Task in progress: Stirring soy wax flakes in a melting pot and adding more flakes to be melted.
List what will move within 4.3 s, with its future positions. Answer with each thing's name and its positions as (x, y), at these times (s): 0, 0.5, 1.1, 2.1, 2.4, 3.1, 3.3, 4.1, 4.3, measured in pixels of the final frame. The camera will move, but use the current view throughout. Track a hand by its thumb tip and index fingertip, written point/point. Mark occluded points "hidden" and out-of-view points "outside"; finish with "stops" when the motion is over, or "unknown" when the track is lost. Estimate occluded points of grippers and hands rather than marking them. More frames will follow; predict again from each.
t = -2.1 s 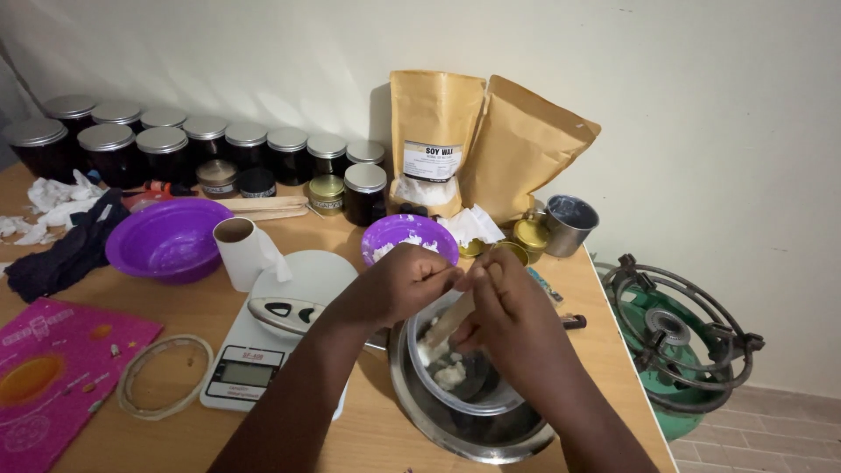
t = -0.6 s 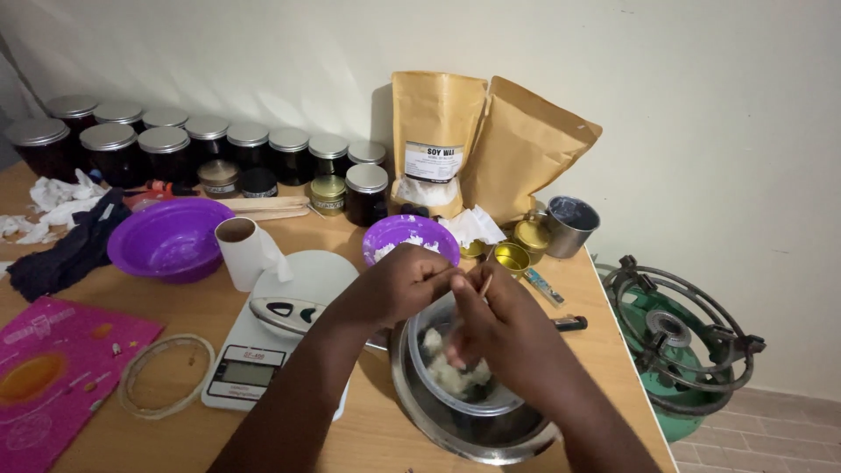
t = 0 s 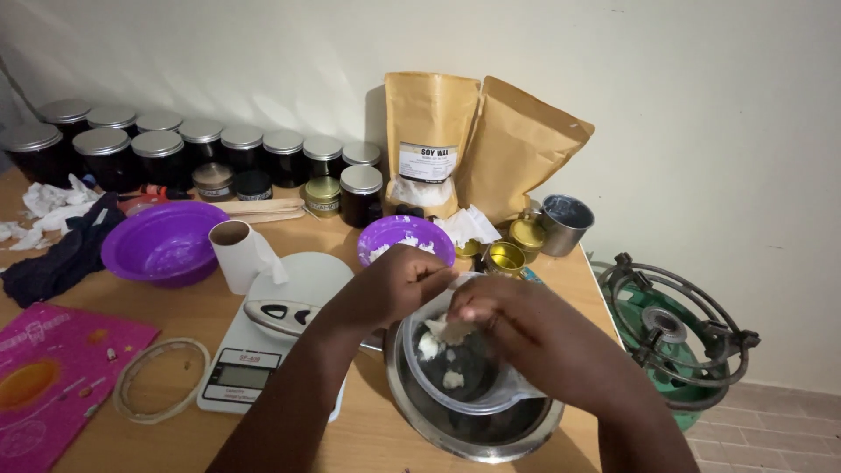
flat wooden stirring stick: (459, 328) (444, 328) (475, 303) (479, 308) (451, 342) (478, 297) (464, 307) (475, 327) (489, 338)
left hand: (458, 276)/(412, 290) (459, 275)/(423, 304) (458, 275)/(411, 288) (457, 277)/(411, 288) (457, 277)/(431, 314) (459, 276)/(413, 291) stops
right hand: (477, 303)/(458, 325) (451, 286)/(442, 318) (492, 263)/(472, 289) (489, 269)/(474, 295) (449, 299)/(442, 336) (495, 264)/(476, 289) (472, 273)/(458, 296) (476, 280)/(470, 316) (477, 289)/(479, 332)

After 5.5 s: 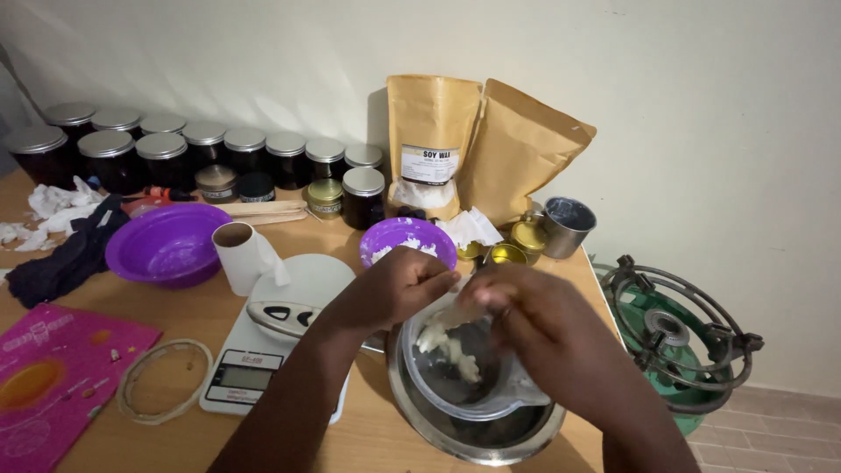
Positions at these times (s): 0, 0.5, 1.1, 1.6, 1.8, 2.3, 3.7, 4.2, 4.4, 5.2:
flat wooden stirring stick: (463, 313) (455, 324) (460, 338) (465, 312) (447, 323) (473, 342) (457, 329) (475, 332) (487, 317) (467, 329)
right hand: (488, 291)/(468, 305) (470, 279)/(455, 309) (470, 333)/(449, 337) (482, 266)/(471, 292) (462, 278)/(445, 304) (486, 329)/(470, 342) (460, 314)/(455, 336) (480, 283)/(474, 316) (508, 261)/(491, 292) (470, 303)/(469, 333)

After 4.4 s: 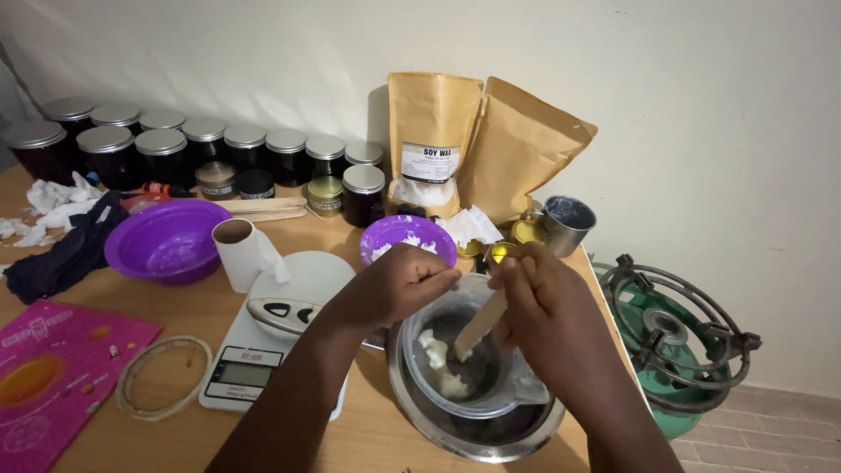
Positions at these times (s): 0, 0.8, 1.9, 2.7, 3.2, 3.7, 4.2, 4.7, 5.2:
flat wooden stirring stick: (489, 315) (468, 327) (511, 319) (540, 318) (509, 290) (504, 305) (542, 318) (515, 283) (525, 295)
right hand: (509, 259)/(492, 290) (472, 301)/(470, 331) (521, 279)/(510, 271) (537, 296)/(553, 281) (519, 281)/(519, 255) (510, 277)/(519, 265) (540, 289)/(567, 288) (526, 261)/(544, 250) (547, 275)/(554, 255)

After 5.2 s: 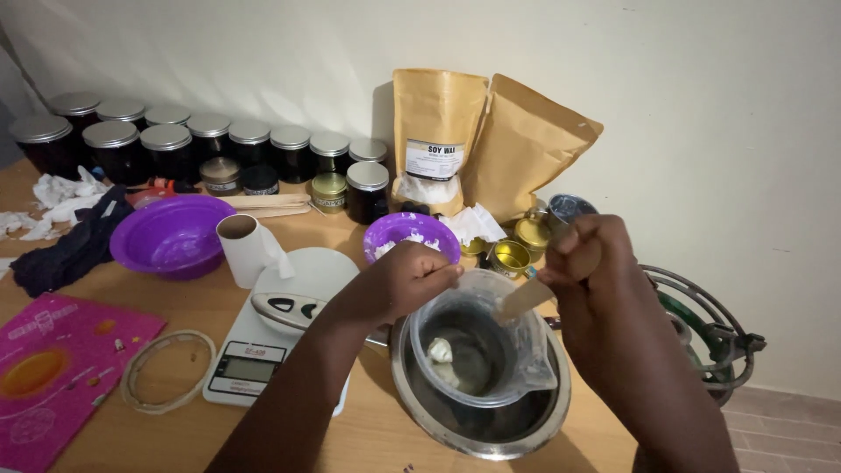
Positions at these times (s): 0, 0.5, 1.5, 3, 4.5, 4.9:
flat wooden stirring stick: (531, 293) (456, 305) (494, 310) (520, 310) (480, 289) (480, 309)
right hand: (553, 273)/(561, 253) (468, 304)/(454, 314) (504, 288)/(504, 298) (539, 266)/(524, 275) (463, 289)/(481, 296) (458, 303)/(479, 317)

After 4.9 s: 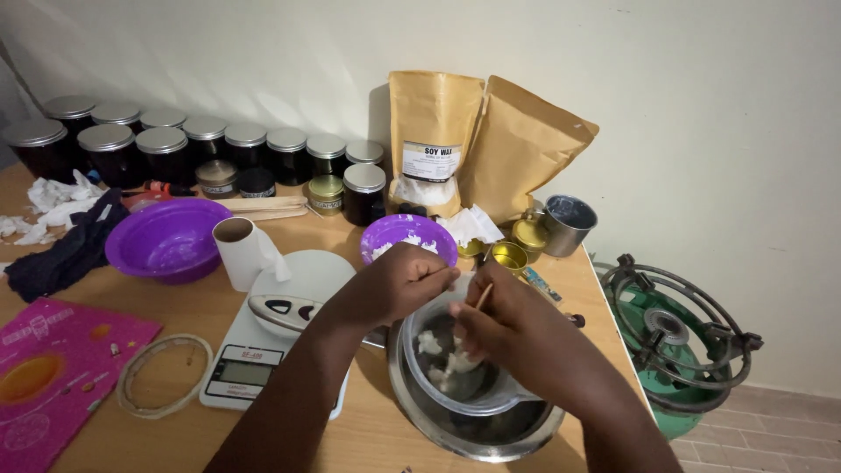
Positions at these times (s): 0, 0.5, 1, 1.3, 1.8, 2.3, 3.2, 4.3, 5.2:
flat wooden stirring stick: (476, 311) (453, 313) (503, 317) (496, 308) (468, 319) (507, 317) (464, 302) (470, 329) (474, 315)
left hand: (458, 273)/(410, 283) (458, 274)/(415, 288) (460, 276)/(424, 298) (460, 273)/(412, 283) (458, 278)/(416, 291) (458, 282)/(475, 265) (461, 282)/(457, 300) (457, 280)/(475, 271) (452, 279)/(476, 270)
right hand: (454, 305)/(475, 319) (446, 297)/(459, 307) (488, 286)/(504, 301) (481, 277)/(493, 290) (463, 294)/(478, 310) (486, 289)/(493, 299) (446, 298)/(453, 315) (455, 297)/(464, 322) (486, 257)/(475, 290)

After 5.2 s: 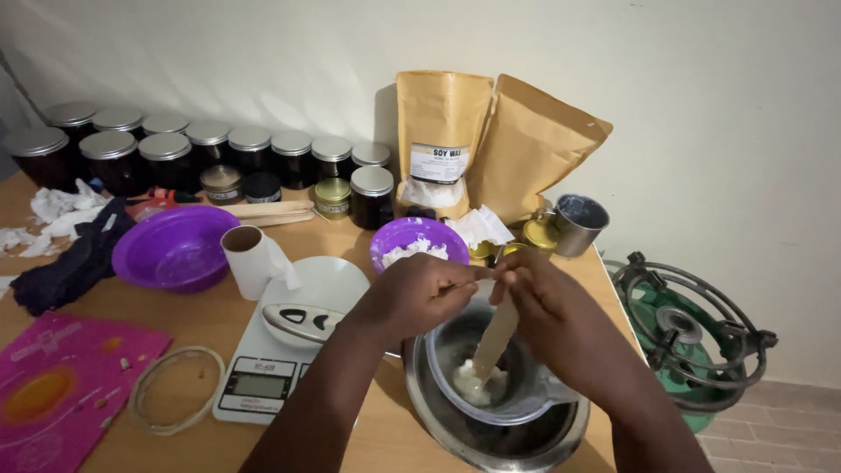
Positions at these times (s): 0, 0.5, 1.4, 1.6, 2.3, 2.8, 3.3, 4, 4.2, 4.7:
flat wooden stirring stick: (498, 328) (510, 331) (505, 332) (520, 341) (483, 349) (500, 323) (488, 328) (508, 324) (514, 311) (522, 310)
right hand: (509, 268)/(498, 302) (517, 309)/(502, 317) (508, 287)/(502, 321) (514, 296)/(515, 331) (489, 301)/(478, 331) (514, 298)/(498, 317) (507, 282)/(490, 311) (523, 297)/(502, 315) (533, 275)/(515, 291) (542, 285)/(522, 298)

